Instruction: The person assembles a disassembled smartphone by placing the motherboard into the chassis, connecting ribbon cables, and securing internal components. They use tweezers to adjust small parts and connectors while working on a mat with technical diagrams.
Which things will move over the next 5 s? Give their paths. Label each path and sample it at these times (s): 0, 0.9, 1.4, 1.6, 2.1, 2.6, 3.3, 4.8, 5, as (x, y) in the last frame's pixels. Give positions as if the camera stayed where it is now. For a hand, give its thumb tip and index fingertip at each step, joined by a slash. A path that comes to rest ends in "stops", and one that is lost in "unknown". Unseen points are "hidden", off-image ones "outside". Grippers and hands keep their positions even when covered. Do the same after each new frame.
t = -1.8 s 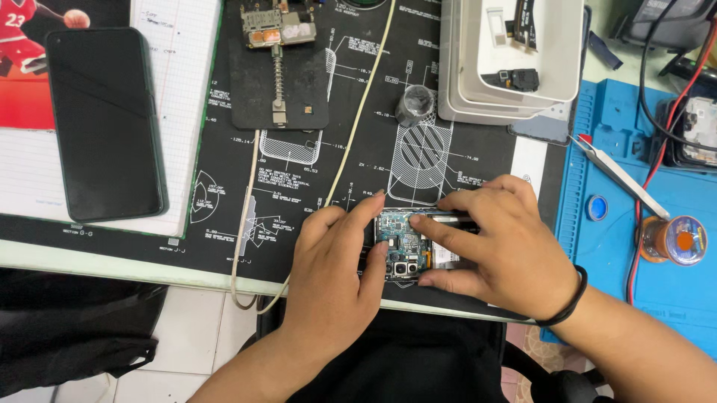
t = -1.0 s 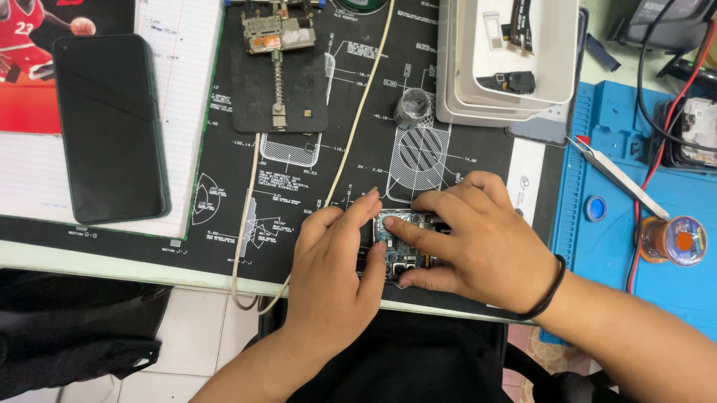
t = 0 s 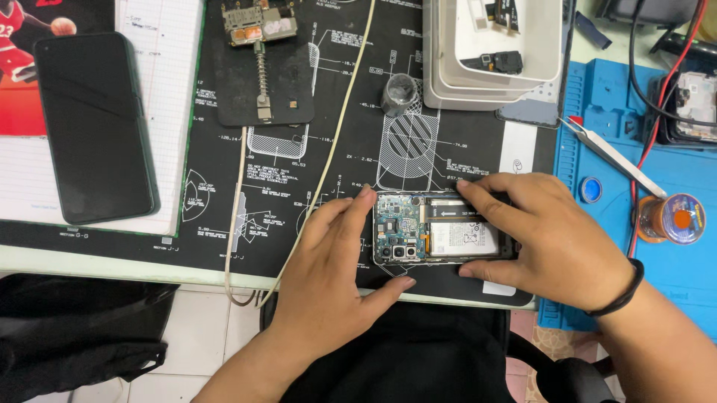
left hand: (408, 282)/(362, 190) (404, 273)/(370, 196) (411, 283)/(380, 209) (411, 282)/(380, 209) (415, 280)/(381, 207) (394, 273)/(368, 191) (378, 226)/(359, 172) (376, 230)/(362, 188) (379, 231)/(360, 190)
right hand: (465, 275)/(455, 188) (426, 278)/(418, 216) (414, 284)/(406, 209) (413, 281)/(404, 210) (410, 281)/(401, 210) (429, 299)/(420, 231) (412, 323)/(407, 268) (479, 248)/(478, 172) (566, 100)/(569, 45)

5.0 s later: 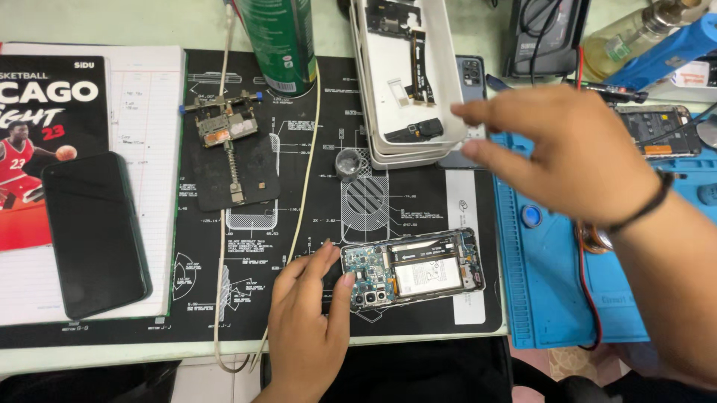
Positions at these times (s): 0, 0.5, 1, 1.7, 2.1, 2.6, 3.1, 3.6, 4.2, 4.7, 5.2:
black ribbon flex cable: (419, 67) (419, 67) (417, 86) (410, 31) (397, 42) (404, 47) stops
small black speaker module: (414, 131) (414, 131) (414, 131) (414, 131) (414, 131) (414, 131) (414, 131) (425, 113) (439, 60) (420, 84) (399, 88)
left hand: (348, 282)/(328, 249) (346, 284)/(322, 252) (348, 285)/(321, 251) (350, 287)/(321, 252) (345, 286)/(322, 255) (347, 284)/(323, 255) (342, 284)/(323, 263) (348, 280)/(328, 261) (353, 283)/(329, 260) (358, 279)/(335, 259) (359, 280)/(337, 260)
right hand: (468, 158)/(459, 119) (416, 104)/(410, 8) (419, 73)/(413, 37) outside/(444, 8) (430, 16)/outside (421, 77)/(415, 61) (439, 94)/(437, 74) (444, 131)/(440, 114) (438, 95)/(444, 74) (426, 109)/(428, 90) (408, 109)/(408, 82)

